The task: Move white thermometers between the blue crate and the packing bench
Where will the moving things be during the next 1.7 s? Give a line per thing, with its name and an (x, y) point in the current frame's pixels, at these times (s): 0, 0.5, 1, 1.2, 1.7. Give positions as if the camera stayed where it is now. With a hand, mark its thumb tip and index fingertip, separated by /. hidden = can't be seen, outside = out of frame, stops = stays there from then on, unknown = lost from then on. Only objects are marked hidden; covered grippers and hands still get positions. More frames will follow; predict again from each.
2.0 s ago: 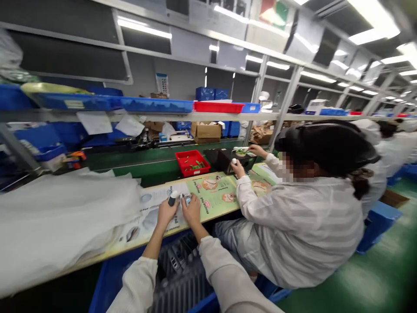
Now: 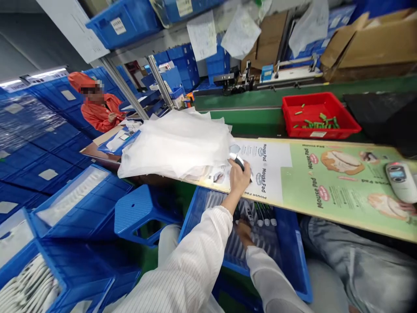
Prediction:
white thermometer: hidden (249, 228) (232, 283) (257, 222) (252, 173)
left hand: (246, 163)/(238, 159) (246, 159)/(248, 165) (246, 160)/(248, 166) (247, 161)/(247, 163) (246, 162)/(246, 160)
right hand: (232, 221)/(238, 216) (242, 223)/(247, 227) (238, 249)/(233, 245) (257, 208)/(262, 190) (260, 158)/(264, 159)

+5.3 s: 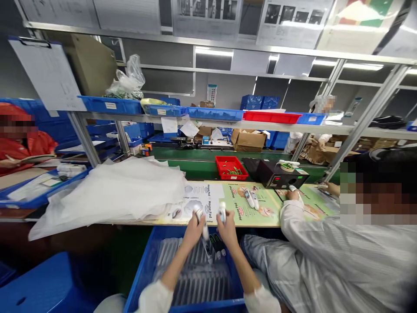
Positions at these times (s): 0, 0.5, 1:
white thermometer: (201, 222) (208, 194) (216, 200)
white thermometer: (222, 212) (215, 194) (222, 199)
left hand: (203, 216)/(203, 214) (209, 198)/(209, 197) (203, 196)/(206, 197)
right hand: (218, 215)/(222, 213) (214, 195)/(218, 192) (220, 203)/(217, 196)

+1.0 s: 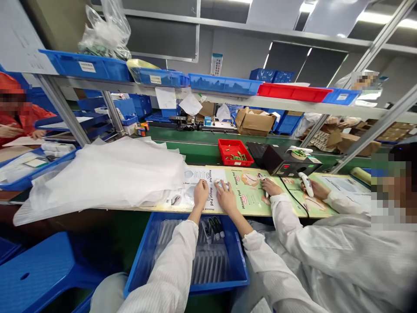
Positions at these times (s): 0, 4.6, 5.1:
white thermometer: hidden (206, 192) (195, 186)
white thermometer: hidden (218, 191) (202, 192)
left hand: (204, 183)/(208, 183) (213, 184)/(207, 186) (190, 180)/(187, 176)
right hand: (223, 191)/(220, 183) (216, 188)/(219, 188) (198, 197)/(199, 187)

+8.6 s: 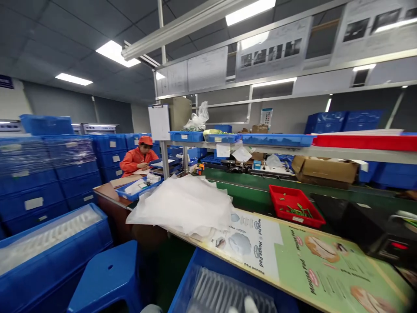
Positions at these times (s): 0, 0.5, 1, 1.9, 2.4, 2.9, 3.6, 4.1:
white thermometer: hidden (251, 244) (259, 242) (342, 255) stops
white thermometer: (250, 305) (261, 245) (268, 244) (365, 269) stops
white foam sheet: (222, 296) (222, 296) (222, 296) (222, 296) (216, 267) (211, 238) (199, 199) (193, 202)
right hand: (244, 271)/(245, 270) (263, 234)/(265, 243) (263, 252)/(258, 236) (276, 250)/(282, 242) (279, 249)/(285, 242) stops

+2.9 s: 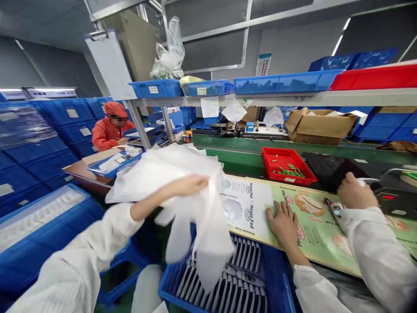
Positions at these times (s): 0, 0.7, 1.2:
white foam sheet: (195, 222) (185, 170) (181, 174)
left hand: (190, 166)/(183, 157) (172, 156)/(175, 156) (156, 148)/(157, 149)

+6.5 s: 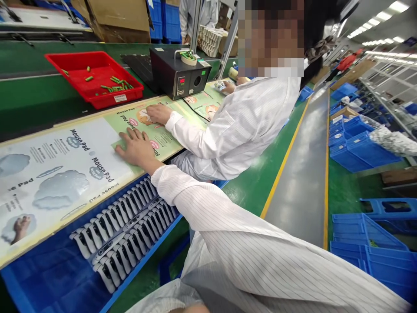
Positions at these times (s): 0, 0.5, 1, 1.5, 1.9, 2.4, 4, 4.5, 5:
white thermometer: hidden hidden (149, 205) (149, 205) (152, 205) (151, 204) outside outside (110, 278)
white thermometer: hidden hidden hidden hidden hidden hidden (153, 305) (146, 269) (141, 234)
right hand: (115, 145)/(122, 132) (114, 146)/(121, 133) (122, 146)/(123, 134) (123, 145)/(124, 133) (122, 146)/(124, 133) (123, 145)/(125, 133) outside unknown

